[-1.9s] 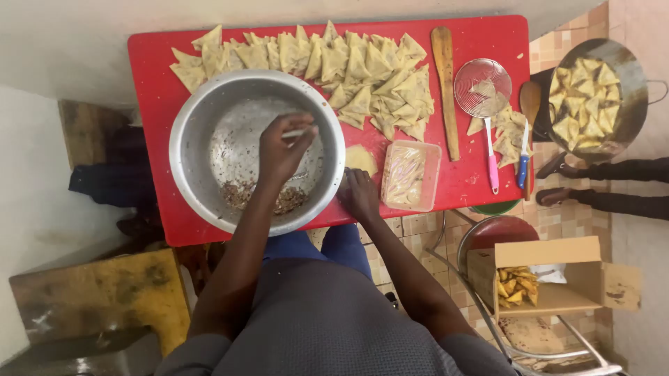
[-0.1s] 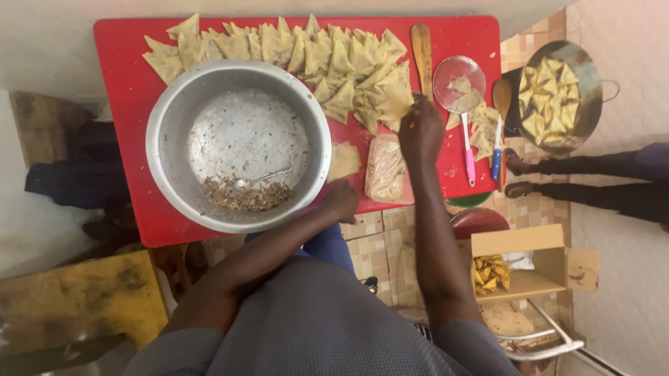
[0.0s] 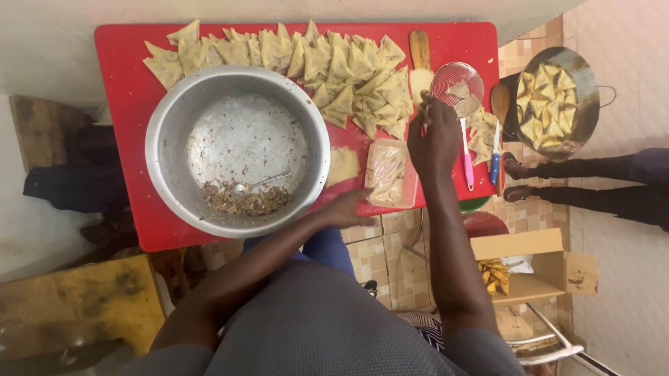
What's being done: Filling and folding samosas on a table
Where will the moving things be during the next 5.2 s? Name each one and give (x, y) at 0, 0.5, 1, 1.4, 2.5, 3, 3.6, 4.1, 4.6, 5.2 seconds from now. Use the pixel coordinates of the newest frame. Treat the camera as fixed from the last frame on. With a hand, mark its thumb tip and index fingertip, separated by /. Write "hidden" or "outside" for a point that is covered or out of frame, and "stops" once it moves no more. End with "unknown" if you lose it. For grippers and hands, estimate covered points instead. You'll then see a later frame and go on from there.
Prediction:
metal spoon: (260, 183) (260, 183) hidden hidden (266, 173) (273, 185) (230, 153) hidden hidden hidden
samosa pastry wrapper: (420, 85) (322, 160) (254, 172) (230, 203) (120, 194) (149, 181) (203, 181) (212, 179) (194, 167) (223, 178)
left hand: (372, 221)/(368, 189) (314, 184)/(309, 141) (261, 177)/(240, 148) (253, 244)/(252, 174) (134, 225)/(113, 163) (172, 213)/(133, 152) (202, 202)/(200, 155) (224, 208)/(219, 173) (233, 197)/(228, 168) (249, 189)/(257, 176)
right hand: (421, 114)/(419, 102) (336, 161)/(345, 141) (263, 176)/(260, 153) (231, 169)/(222, 148) (268, 167)/(268, 165) (277, 183)/(277, 179) (255, 168)/(251, 168) (224, 162)/(220, 128) (219, 200)/(221, 209) (227, 176)/(251, 168)

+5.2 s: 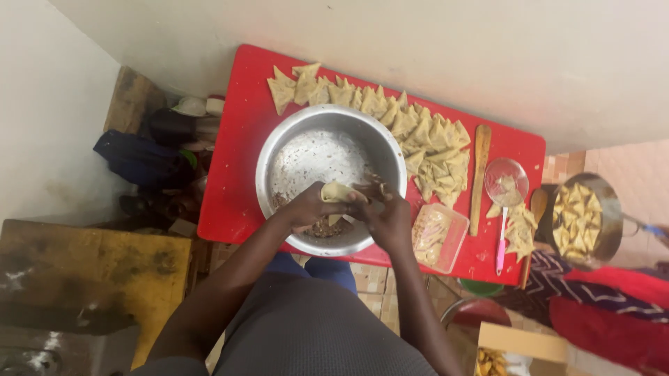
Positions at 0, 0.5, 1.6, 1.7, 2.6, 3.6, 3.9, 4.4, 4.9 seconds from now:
samosa pastry wrapper: (337, 196) (378, 219) (383, 225) (400, 232) (403, 211) (424, 148) hidden hidden hidden
samosa pastry wrapper: hidden hidden (415, 210) (415, 210) (415, 210) (403, 207) (454, 186) (421, 202) (394, 188)
left hand: (352, 212)/(358, 203) (385, 202)/(397, 188) (384, 228)/(393, 212) (396, 230)/(407, 216) (413, 230)/(412, 212) (427, 155)/(426, 141) (419, 206)/(421, 197) (408, 221)/(414, 192) (391, 201)/(393, 177)
right hand: (349, 196)/(368, 196) (383, 220)/(395, 209) (437, 242)/(457, 245) (458, 244)/(475, 241) (410, 225)/(425, 213) (393, 219)/(392, 218) (447, 205)/(459, 197) (435, 211)/(446, 199) (399, 198)/(411, 183)

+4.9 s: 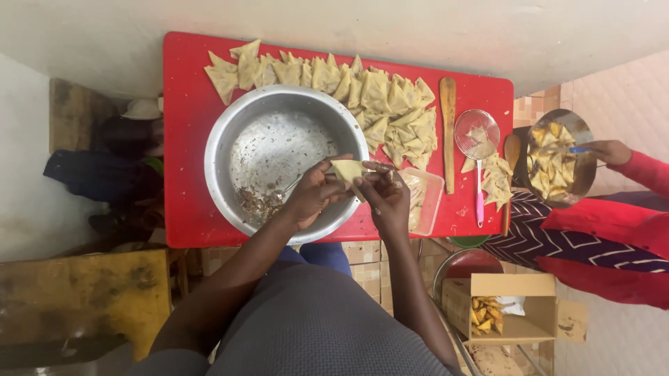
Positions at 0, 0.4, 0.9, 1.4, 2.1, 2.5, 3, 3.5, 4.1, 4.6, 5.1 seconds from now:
samosa pastry wrapper: (348, 172) (339, 166) (339, 164) (346, 162) (338, 165) (339, 164) (338, 164) (332, 161) (315, 193) (292, 184) (230, 172)
left hand: (350, 185)/(350, 159) (343, 182)/(335, 145) (336, 170)/(323, 156) (338, 172)/(336, 166) (336, 171)/(332, 167) (321, 167)/(321, 166) (331, 177)/(316, 159) (330, 165)/(325, 146) (320, 220)/(340, 161) (312, 214)/(304, 157) (257, 197)/(237, 152)
right hand: (356, 181)/(367, 163) (349, 173)/(363, 158) (351, 167)/(358, 152) (355, 167)/(365, 151) (343, 172)/(359, 153) (347, 166)/(363, 148) (341, 167)/(351, 146) (341, 163)/(339, 147) (329, 167)/(325, 153) (304, 144)/(308, 140) (295, 192)/(294, 185)

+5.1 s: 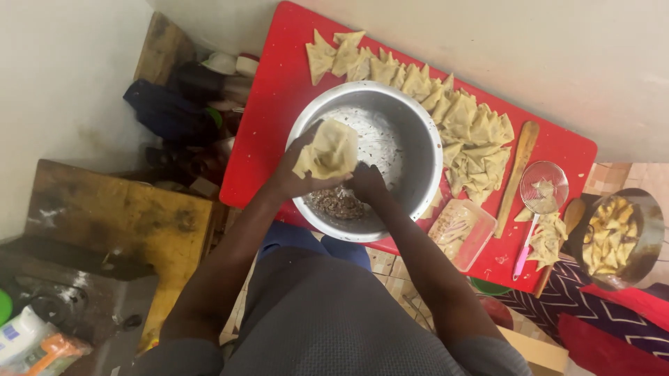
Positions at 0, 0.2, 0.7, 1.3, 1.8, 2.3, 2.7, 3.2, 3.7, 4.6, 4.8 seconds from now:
metal spoon: hidden hidden hidden (350, 194) (387, 178) (374, 168) (368, 194) hidden hidden hidden hidden
samosa pastry wrapper: (327, 150) (314, 139) (305, 140) (307, 145) (332, 155) (353, 159) (345, 163) (360, 170) (358, 159) (370, 189) (389, 188)
left hand: (341, 182)/(335, 133) (324, 165)/(311, 121) (315, 158)/(301, 120) (323, 162)/(310, 125) (340, 175)/(334, 137) (367, 180)/(366, 144) (353, 181)/(353, 139) (369, 203)/(373, 169) (375, 187)/(374, 166) (385, 209)/(392, 191) (394, 172)/(403, 161)
right hand: (350, 184)/(351, 177) (359, 187)/(361, 184) (353, 192)/(355, 184) (351, 200)/(355, 201) (399, 185)/(394, 187) (388, 184)/(381, 180) (374, 190)/(370, 188) (368, 160)/(388, 140) (379, 185)/(376, 155) (380, 194)/(379, 181) (387, 193)/(399, 173)

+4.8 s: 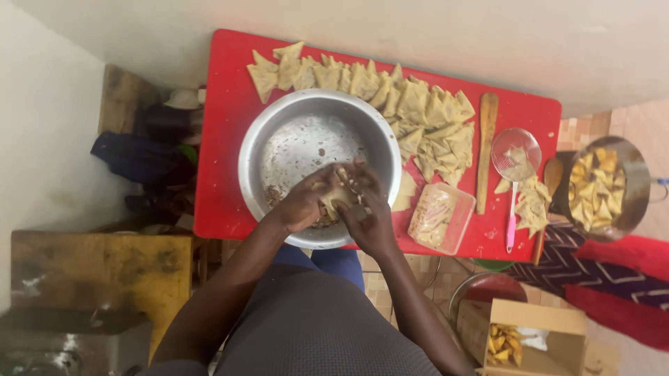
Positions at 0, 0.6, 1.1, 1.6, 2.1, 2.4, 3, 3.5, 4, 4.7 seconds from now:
samosa pastry wrapper: (337, 195) (367, 192) (385, 186) (391, 210) (365, 178) (374, 187) (400, 190) (407, 190) (418, 221) (413, 218)
left hand: (336, 179)/(347, 166) (368, 185)/(366, 176) (392, 191)/(391, 175) (395, 220)/(401, 193) (367, 176)/(365, 166) (377, 200)/(374, 172) (409, 189)/(406, 185) (418, 197)/(415, 188) (417, 235)/(428, 214) (417, 224)/(418, 214)
right hand: (336, 201)/(341, 179) (412, 240)/(424, 225) (402, 229)/(414, 223) (439, 227)/(462, 204) (365, 203)/(381, 203) (376, 202)/(404, 184) (427, 232)/(431, 213) (425, 220)/(425, 211) (431, 248)/(449, 225) (417, 233)/(444, 227)

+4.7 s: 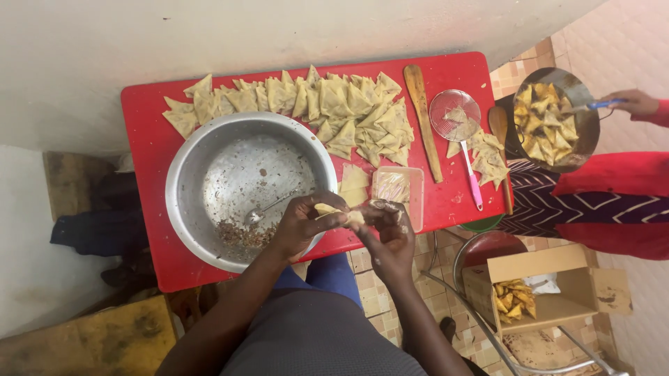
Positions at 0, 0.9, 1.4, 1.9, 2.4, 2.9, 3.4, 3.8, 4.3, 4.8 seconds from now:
samosa pastry wrapper: (340, 214) (411, 139) hidden hidden hidden hidden hidden hidden hidden hidden
samosa pastry wrapper: (354, 178) (354, 178) (354, 178) (356, 179) (378, 160) (337, 201) (323, 208) (317, 191) (306, 192) (303, 197)
left hand: (345, 219)/(345, 209) (415, 148)/(406, 141) (402, 113)/(412, 111) (328, 169)/(330, 161) (325, 203)/(329, 189) (331, 217)/(334, 174) (320, 219)/(326, 203) (311, 217)/(304, 189) (292, 204)/(291, 177) (295, 216)/(299, 177)
right hand: (348, 227)/(371, 213) (468, 227)/(473, 220) (482, 233)/(485, 227) (353, 199)/(351, 185) (365, 162)/(369, 155) (350, 195)/(360, 180) (341, 184)/(350, 169) (320, 196)/(330, 185) (310, 190)/(320, 176) (300, 190)/(302, 175)

